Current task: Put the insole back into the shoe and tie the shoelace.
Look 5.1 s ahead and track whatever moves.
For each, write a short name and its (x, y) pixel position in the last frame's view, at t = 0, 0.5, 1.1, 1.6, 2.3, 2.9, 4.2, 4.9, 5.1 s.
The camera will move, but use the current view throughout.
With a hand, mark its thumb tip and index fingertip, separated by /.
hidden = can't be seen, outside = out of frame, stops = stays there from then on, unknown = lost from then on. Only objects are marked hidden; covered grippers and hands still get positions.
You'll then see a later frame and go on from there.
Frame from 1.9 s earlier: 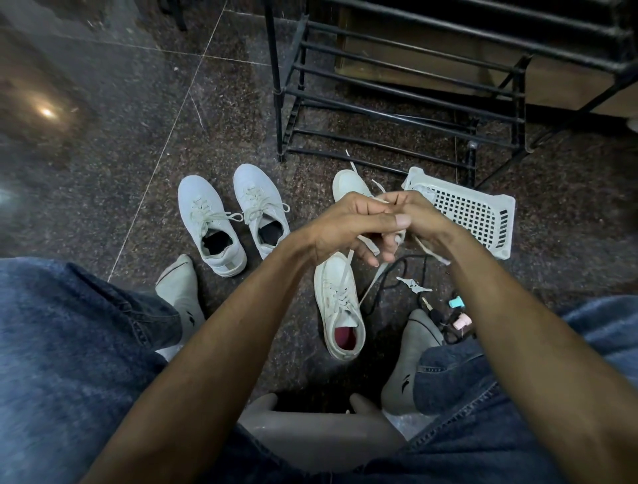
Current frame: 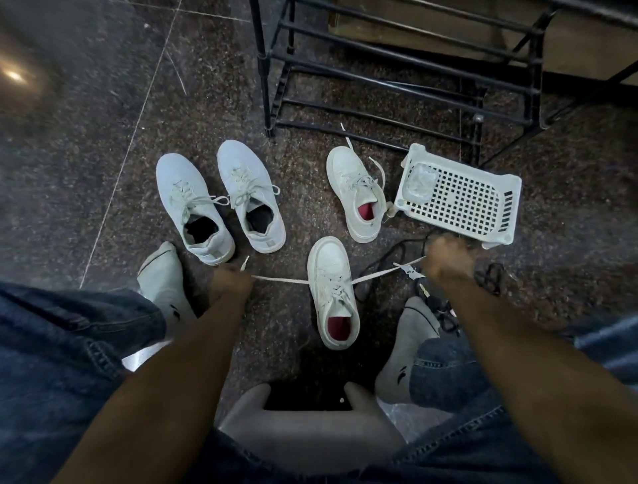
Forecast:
left hand: (248, 272)/(244, 272) (318, 299)/(323, 300) (294, 294)/(304, 291) (298, 282)/(305, 285) (325, 265)/(324, 251) (369, 296)/(365, 299) (340, 287)/(344, 288) (332, 309)/(338, 305) (333, 302)/(335, 300)
right hand: (430, 260)/(434, 250) (357, 296)/(352, 293) (383, 294)/(376, 296) (366, 272)/(368, 276) (368, 253)/(365, 259) (361, 247)/(356, 253) (343, 307)/(346, 312) (342, 302)/(344, 300) (336, 304)/(330, 304)

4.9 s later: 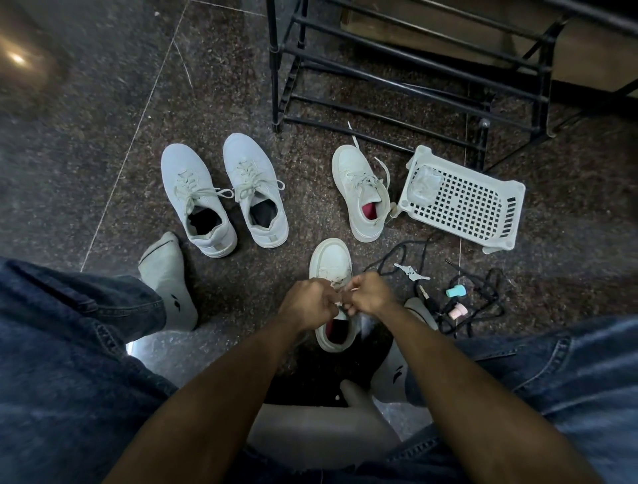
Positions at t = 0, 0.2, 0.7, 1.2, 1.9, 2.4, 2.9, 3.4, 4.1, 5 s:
cream sneaker with pink insole: (334, 289) (333, 290) (331, 289) (331, 292) (330, 291) (313, 201) (305, 175) (307, 195) stops
cream sneaker with pink insole: (361, 193) (361, 193) (361, 193) (361, 193) (361, 193) (361, 186) (361, 207) (336, 284) stops
left hand: (333, 306)/(338, 302) (334, 299)/(335, 297) (330, 291)/(330, 284) (336, 303)/(332, 301) (339, 326)/(321, 308) (312, 238)/(303, 242) (301, 231)/(299, 227) (327, 293)/(329, 282) (326, 290)/(333, 287) (288, 281)/(302, 281)
right hand: (343, 300)/(344, 298) (337, 302)/(330, 301) (347, 304)/(341, 302) (349, 305)/(344, 304) (336, 331)/(346, 312) (352, 219)/(360, 212) (357, 252)/(356, 239) (338, 310)/(337, 314) (351, 301)/(360, 300) (389, 296)/(390, 299)

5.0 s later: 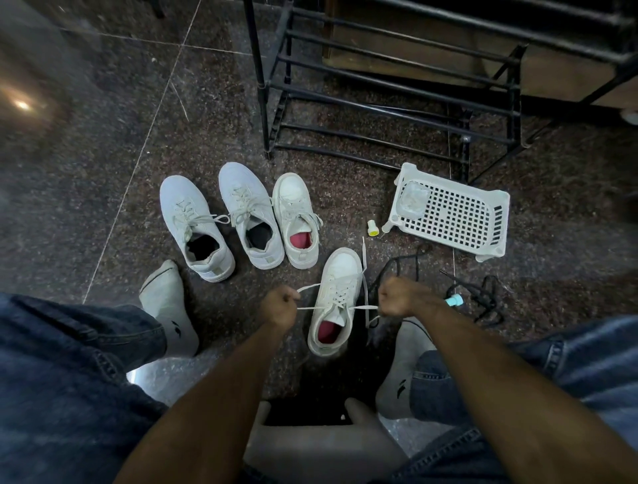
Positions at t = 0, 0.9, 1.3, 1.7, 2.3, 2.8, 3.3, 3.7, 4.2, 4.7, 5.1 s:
left hand: (286, 301)/(300, 300) (350, 250)/(359, 272) (377, 236)/(374, 271) (382, 226)/(384, 259) (334, 232)/(339, 231) (345, 255)/(351, 256) (245, 281)/(236, 285) (305, 310)/(313, 302) (316, 317)/(321, 311) (317, 307)/(311, 308) (292, 304)/(292, 312)
right hand: (386, 309)/(387, 312) (357, 254)/(354, 261) (349, 272)/(352, 306) (372, 238)/(367, 250) (355, 235)/(350, 250) (348, 251)/(350, 265) (427, 266)/(437, 271) (364, 308)/(356, 297) (349, 310)/(353, 316) (362, 310)/(359, 312) (373, 313)/(369, 318)

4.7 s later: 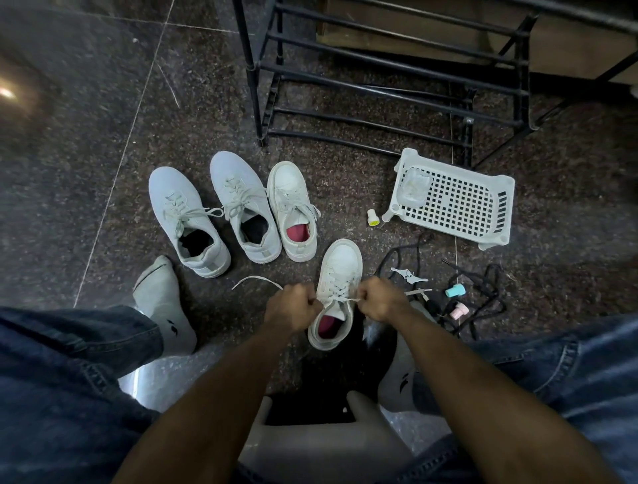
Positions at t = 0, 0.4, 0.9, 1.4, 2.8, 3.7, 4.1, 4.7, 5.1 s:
left hand: (317, 302)/(310, 303) (290, 300)/(291, 308) (323, 272)/(323, 257) (347, 301)/(344, 271) (335, 282)/(340, 284) (331, 313)/(332, 310) (332, 298)/(331, 295) (327, 308)/(331, 301) (337, 309)/(324, 306)
right hand: (362, 304)/(360, 306) (373, 307)/(370, 312) (360, 261)/(362, 268) (370, 263)/(370, 268) (346, 317)/(332, 314) (338, 309)/(341, 306) (336, 309)/(331, 312) (342, 304)/(339, 305) (342, 307)/(336, 310)

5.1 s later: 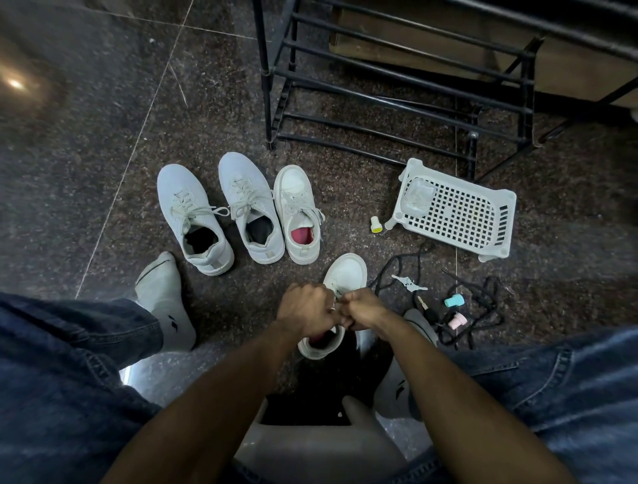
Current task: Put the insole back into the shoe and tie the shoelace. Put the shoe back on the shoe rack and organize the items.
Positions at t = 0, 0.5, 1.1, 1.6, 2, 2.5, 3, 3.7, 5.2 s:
cream sneaker with pink insole: (298, 215) (298, 215) (298, 215) (296, 209) (299, 208) (319, 246) (408, 163) outside outside
cream sneaker with pink insole: (337, 297) (335, 304) (331, 306) (337, 288) (345, 254) (365, 261) (506, 179) outside hidden
left hand: (338, 312)/(325, 308) (323, 308)/(310, 304) (317, 311)/(313, 312) (309, 260)/(308, 239) (309, 257)/(308, 241) (325, 254)/(320, 242) (435, 145)/(430, 141) outside (231, 241)/(222, 233)
right hand: (343, 310)/(337, 313) (356, 309)/(360, 301) (346, 311)/(342, 299) (314, 329)/(323, 315) (325, 298)/(334, 289) (362, 271)/(377, 265) (496, 157)/(496, 154) outside (277, 231)/(269, 221)

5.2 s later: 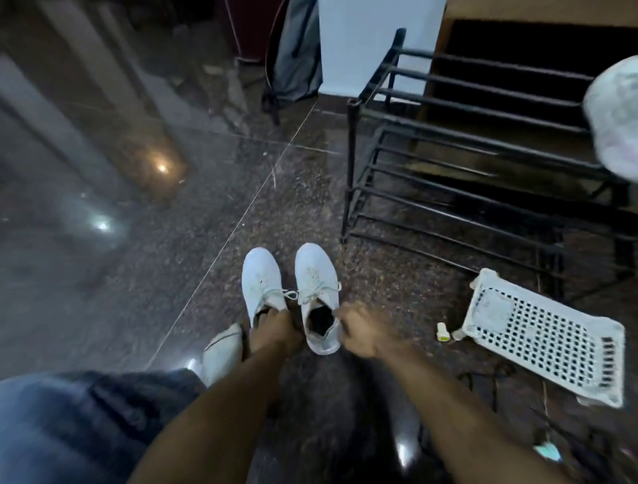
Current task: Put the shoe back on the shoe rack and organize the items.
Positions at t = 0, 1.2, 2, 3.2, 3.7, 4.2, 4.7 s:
white sneaker with dark insole: (263, 291) (345, 347) (481, 78) (462, 87) (462, 87) (462, 87) hidden
white sneaker with dark insole: (318, 297) (411, 346) (623, 77) (534, 92) (534, 92) (534, 92) hidden
black shoelace: (474, 381) (474, 381) (474, 381) (474, 381) (474, 381) (474, 381) (456, 393)
left hand: (296, 328)/(289, 318) (353, 348)/(346, 316) (497, 80)/(536, 31) (466, 179)/(487, 122) (465, 387)/(472, 368) (419, 412)/(414, 409) (405, 411)/(414, 401)
right hand: (340, 328)/(334, 316) (415, 346)/(406, 331) outside (546, 183)/(560, 133) (529, 396)/(517, 374) (448, 424)/(456, 424) (428, 415)/(428, 420)

